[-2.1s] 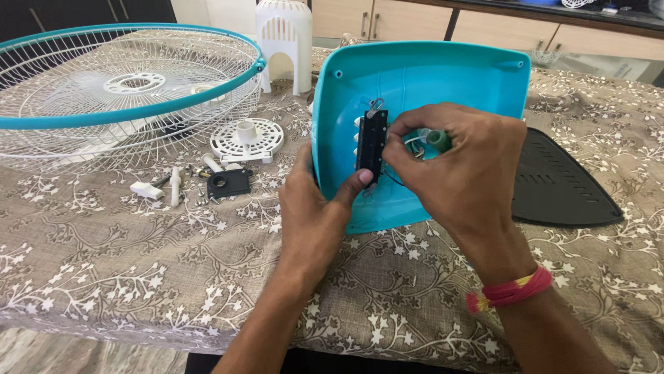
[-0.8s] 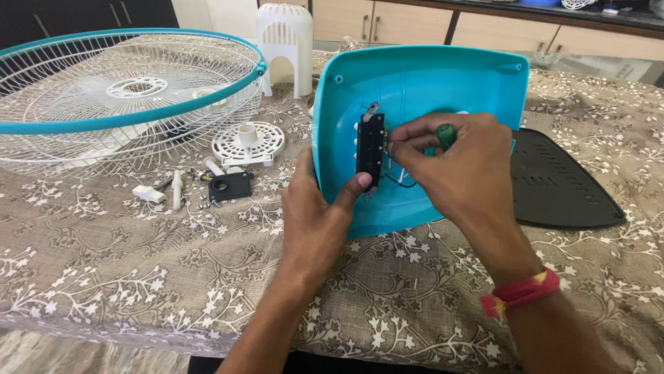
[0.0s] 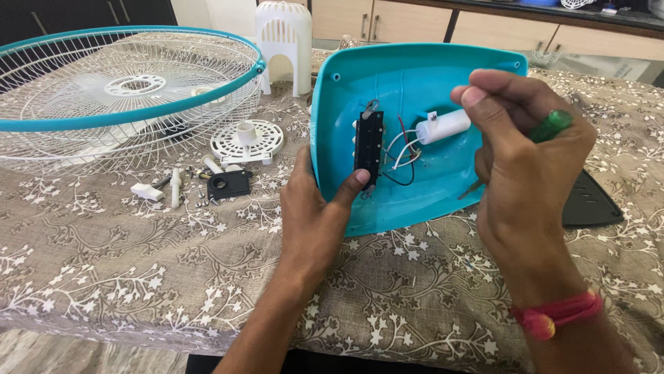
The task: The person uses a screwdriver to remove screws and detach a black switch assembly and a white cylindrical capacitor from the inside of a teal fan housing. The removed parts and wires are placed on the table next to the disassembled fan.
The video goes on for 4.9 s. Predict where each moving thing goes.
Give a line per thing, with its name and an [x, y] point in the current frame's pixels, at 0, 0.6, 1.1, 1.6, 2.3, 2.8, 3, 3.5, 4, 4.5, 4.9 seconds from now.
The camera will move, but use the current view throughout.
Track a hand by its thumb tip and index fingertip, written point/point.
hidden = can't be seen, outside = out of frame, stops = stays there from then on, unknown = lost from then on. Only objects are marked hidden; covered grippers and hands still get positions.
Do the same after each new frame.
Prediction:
green-handled screwdriver: [531, 140] [436, 156] [435, 157] [422, 154] [460, 142] [435, 151] [448, 147] [451, 166] [429, 175] [431, 187] [430, 215]
right hand: [494, 104]/[528, 75] [432, 113]/[443, 80] [433, 108]/[437, 76] [430, 103]/[432, 72] [421, 120]/[458, 87] [430, 119]/[443, 86] [442, 115]/[457, 86] [434, 124]/[462, 95] [417, 134]/[442, 102] [408, 148]/[448, 113] [411, 152]/[440, 117]

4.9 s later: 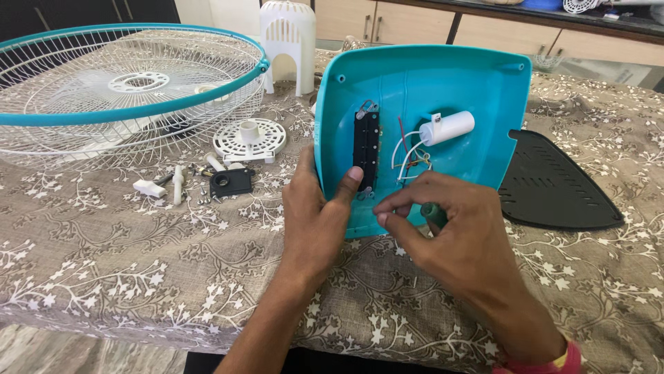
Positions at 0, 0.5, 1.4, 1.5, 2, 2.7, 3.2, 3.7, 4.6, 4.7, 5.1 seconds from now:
green-handled screwdriver: [433, 215] [437, 214] [429, 155] [434, 157] [466, 170] [448, 187] [452, 187] [447, 190] [445, 202] [441, 205] [425, 198]
black switch assembly with white buttons: [366, 149] [365, 151] [370, 151] [376, 153] [395, 148] [375, 178] [377, 200] [372, 198] [376, 203] [374, 206] [370, 200]
bunch of thin coloured wires: [411, 157] [410, 159] hidden hidden hidden [405, 144] stops
left hand: [347, 138]/[330, 112] [341, 137]/[322, 114] [359, 138]/[318, 115] [359, 134]/[319, 115] [346, 141]/[323, 123] [363, 164]/[348, 127] [359, 184]/[345, 151] [350, 193]/[333, 160] [367, 200]/[349, 162] [365, 200]/[340, 163] [347, 190]/[331, 154]
right hand: [413, 152]/[444, 117] [430, 162]/[452, 124] [395, 123]/[432, 96] [404, 125]/[433, 95] [438, 131]/[460, 103] [423, 130]/[447, 99] [430, 136]/[455, 93] [458, 124]/[452, 64] [426, 137]/[446, 92] [428, 138]/[444, 93] [409, 143]/[437, 104]

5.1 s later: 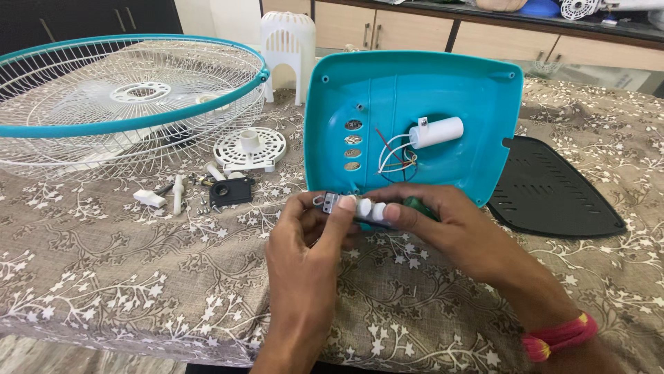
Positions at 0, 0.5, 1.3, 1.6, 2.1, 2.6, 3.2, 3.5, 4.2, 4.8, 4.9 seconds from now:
black switch assembly with white buttons: [361, 209] [360, 210] [366, 206] [365, 210] [365, 206] [368, 207] [373, 203] [372, 201] [365, 206] stops
left hand: [341, 198]/[322, 163] [346, 202]/[325, 171] [356, 199]/[348, 164] [364, 198]/[346, 163] [360, 185]/[350, 149] [344, 201]/[336, 164] [368, 199]/[345, 166] [379, 180]/[345, 155] [348, 189]/[339, 155] [363, 187]/[343, 153] [359, 192]/[344, 154]
right hand: [400, 152]/[424, 114] [424, 138]/[425, 100] [408, 154]/[434, 117] [413, 147]/[425, 111] [400, 153]/[409, 109] [413, 146]/[412, 111] [401, 158]/[430, 120] [392, 158]/[427, 120] [419, 140]/[446, 106] [393, 161]/[428, 116] [393, 161]/[422, 118]

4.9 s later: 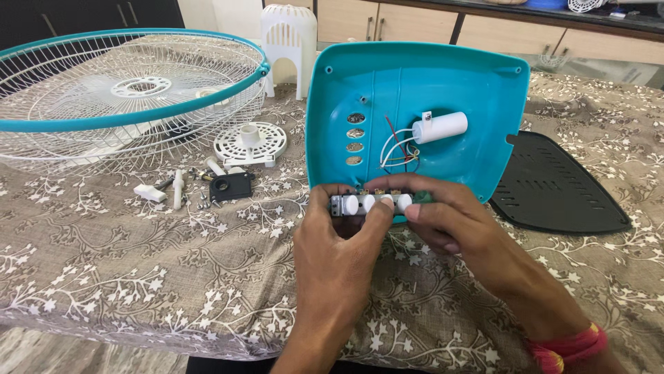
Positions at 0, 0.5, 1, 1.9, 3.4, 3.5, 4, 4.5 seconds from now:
green-handled screwdriver: [421, 198] [418, 192] [432, 203] [408, 213] [488, 184] [479, 189] [508, 157] [540, 163]
black switch assembly with white buttons: [371, 204] [373, 199] [374, 199] [201, 180] [220, 197] stops
teal fan base housing: [415, 131] [415, 131] [415, 131] [415, 131] [421, 128] [428, 125] [416, 134] [419, 136]
left hand: [362, 188]/[347, 149] [347, 188]/[334, 153] [354, 181]/[338, 155] [181, 162]/[135, 127] [382, 142]/[352, 109] [382, 132]/[358, 105] [361, 136]/[350, 94] [390, 127]/[383, 90]
right hand: [396, 155]/[426, 112] [409, 151]/[431, 113] [412, 144]/[433, 110] [382, 160]/[395, 123] [488, 146]/[496, 122] [485, 153]/[502, 127] [502, 140]/[527, 108] [504, 155]/[528, 117]

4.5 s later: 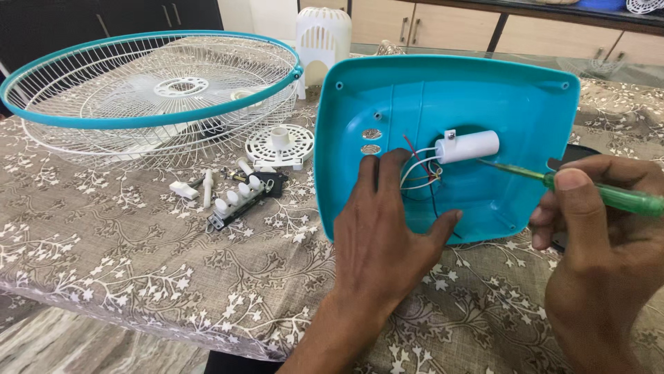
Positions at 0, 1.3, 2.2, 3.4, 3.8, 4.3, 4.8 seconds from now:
green-handled screwdriver: [581, 186] [572, 159] [531, 159] [515, 163] [520, 167] [551, 162] [528, 170]
left hand: [410, 139]/[402, 103] [423, 114]/[410, 77] [418, 101]/[396, 84] [427, 99]/[391, 79] [435, 104]/[398, 84] [420, 115]/[392, 84] [430, 108]/[405, 82]
right hand: [538, 173]/[569, 134] [550, 139]/[578, 118] [531, 147]/[563, 111] [507, 149]/[559, 116] [503, 157]/[562, 118] [538, 140]/[602, 105] [534, 153]/[582, 118]

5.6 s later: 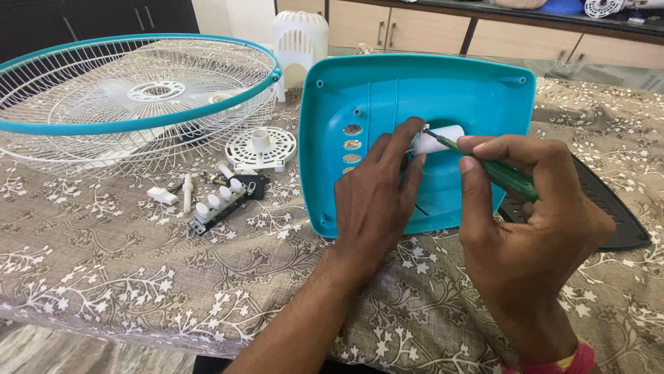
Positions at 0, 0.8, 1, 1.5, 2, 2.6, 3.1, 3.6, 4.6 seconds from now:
green-handled screwdriver: [483, 163] [483, 162] [484, 161] [521, 151] [475, 126] [453, 127] [459, 129] [453, 131] [482, 127]
white cylindrical capacitor: [438, 139] [433, 136] [434, 139] [435, 140] [432, 141] [425, 144] stops
left hand: [387, 107]/[367, 82] [387, 102]/[371, 77] [394, 106]/[376, 83] [400, 115]/[378, 89] [406, 116]/[376, 100] [391, 112]/[360, 92] [413, 118]/[379, 98] [377, 113]/[362, 85] [416, 103]/[393, 74]
right hand: [506, 143]/[523, 114] [495, 139]/[536, 104] [489, 142]/[524, 112] [477, 141]/[529, 111] [507, 91]/[506, 58] [502, 75]/[482, 45] [501, 84]/[493, 56] [502, 79]/[507, 47] [511, 88]/[507, 58]

